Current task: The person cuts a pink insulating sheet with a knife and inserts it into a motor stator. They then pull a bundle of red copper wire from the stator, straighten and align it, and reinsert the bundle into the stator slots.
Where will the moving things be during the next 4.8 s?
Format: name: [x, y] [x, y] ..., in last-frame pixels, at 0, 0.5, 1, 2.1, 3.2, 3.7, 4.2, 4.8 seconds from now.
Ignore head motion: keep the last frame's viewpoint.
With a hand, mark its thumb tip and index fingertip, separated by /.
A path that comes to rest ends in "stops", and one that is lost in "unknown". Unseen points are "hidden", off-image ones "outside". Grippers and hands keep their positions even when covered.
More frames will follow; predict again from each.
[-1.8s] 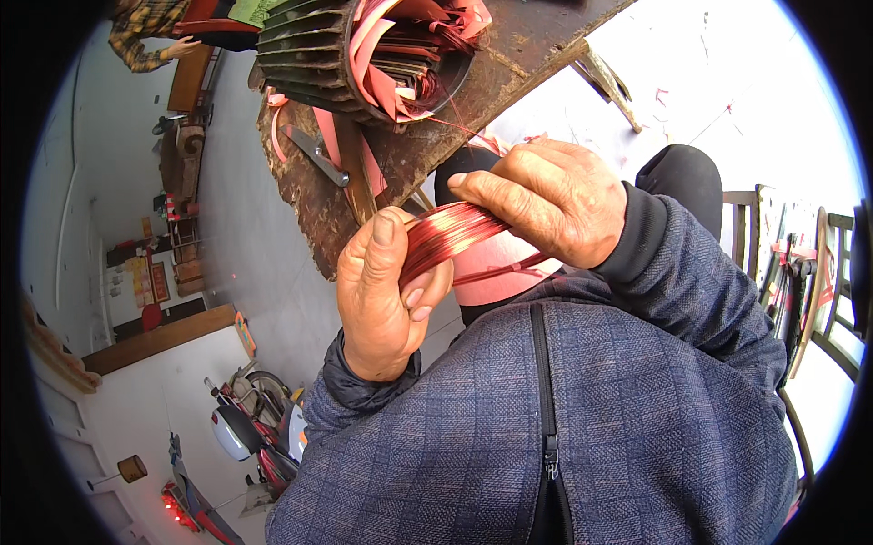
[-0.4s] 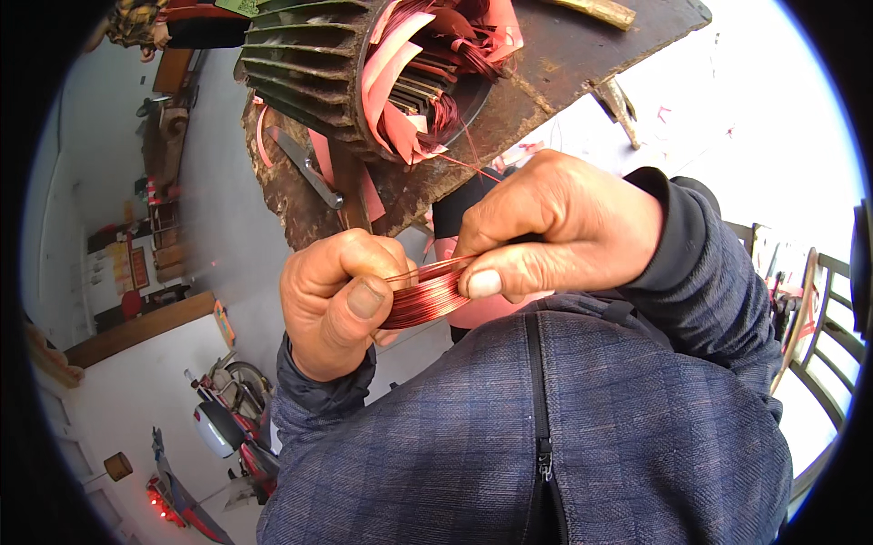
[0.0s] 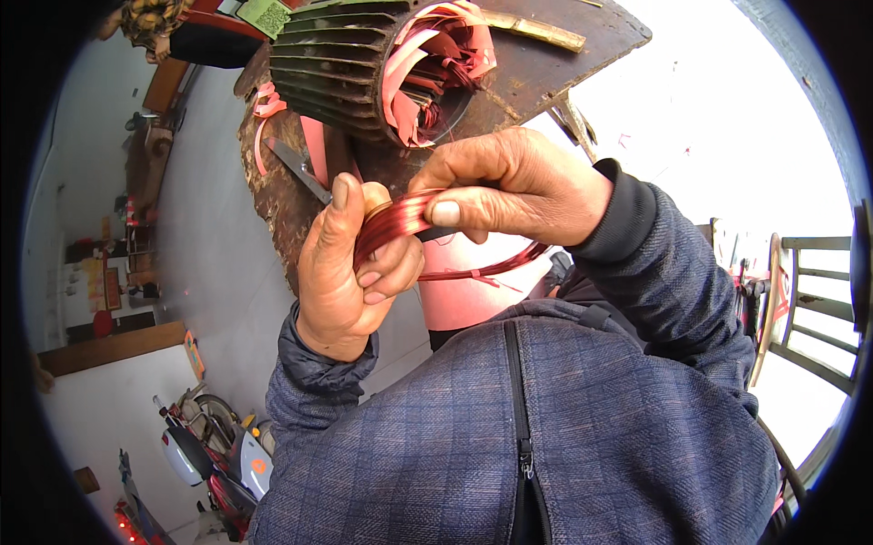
red copper wire coil bundle: [406, 218] [411, 213] [431, 231] [452, 144] [443, 182] [443, 164] [451, 136] [527, 126]
left hand: [329, 170]/[367, 238] [355, 170]/[379, 229] [406, 193]/[412, 173] [377, 144]/[442, 127] [414, 133]/[433, 168] [431, 85]/[446, 121] [435, 56]/[460, 83] [492, 204]/[493, 188]
right hand: [430, 218]/[413, 213] [437, 217]/[433, 195] [448, 219]/[446, 215] [497, 94]/[487, 103] [485, 142]/[452, 117] [485, 230]/[488, 104] [488, 186]/[477, 101] [536, 136]/[522, 151]

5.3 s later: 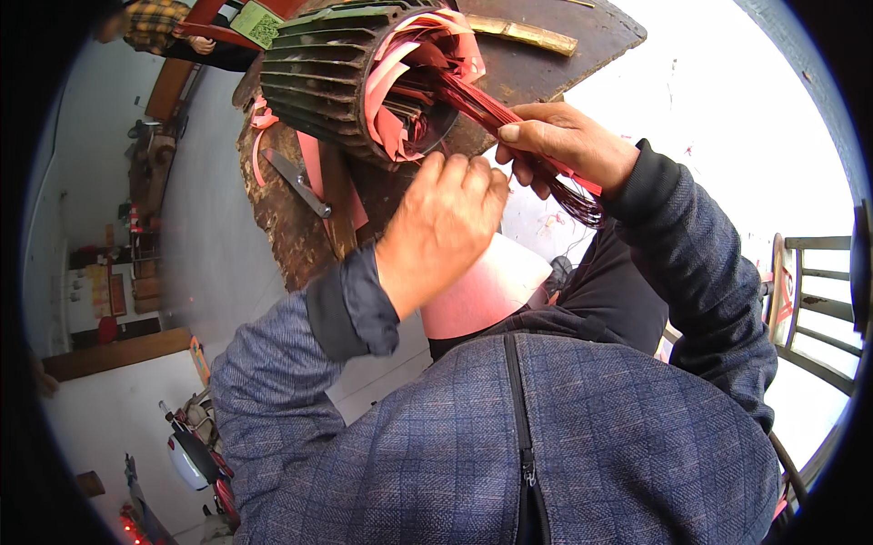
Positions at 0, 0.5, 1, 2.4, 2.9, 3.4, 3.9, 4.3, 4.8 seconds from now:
red copper wire coil bundle: [499, 120] [493, 118] [495, 121] [497, 134] [498, 130] [484, 117] [485, 114] [489, 114] [459, 127]
left hand: [488, 217]/[496, 180] [514, 265]/[522, 205] [476, 230]/[475, 154] [460, 229]/[472, 197] [466, 234]/[478, 204] [452, 173]/[444, 128] [456, 171]/[442, 126] [453, 171]/[436, 123] [446, 173]/[436, 136]
right hand: [504, 127]/[506, 155] [503, 127]/[499, 157] [505, 126]/[498, 158] [534, 153]/[483, 137] [528, 148]/[487, 150] [503, 128]/[478, 127] [506, 128]/[484, 125] [504, 126]/[483, 128] [490, 152]/[475, 118]

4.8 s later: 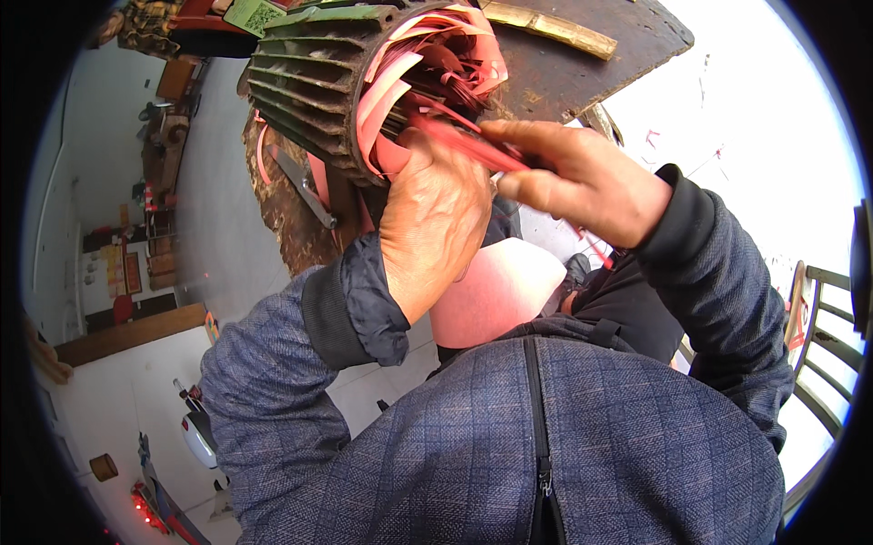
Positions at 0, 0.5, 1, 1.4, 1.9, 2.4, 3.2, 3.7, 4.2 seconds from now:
red copper wire coil bundle: [475, 144] [458, 133] [445, 110] [447, 110] [449, 114] [459, 113] [475, 112] [478, 121] [484, 118]
left hand: [460, 187]/[450, 146] [463, 192]/[450, 165] [458, 191]/[444, 174] [473, 177]/[461, 154] [476, 187]/[463, 155] [489, 197]/[485, 161] [485, 186]/[490, 162] [482, 196]/[487, 166] [481, 198]/[479, 172]
right hand: [508, 183]/[493, 130] [473, 160]/[471, 124] [447, 126]/[461, 128] [449, 130]/[461, 132] [450, 138]/[464, 120] [425, 115]/[470, 118] [482, 98]/[483, 87] [532, 180]/[491, 115] [522, 185]/[522, 119]

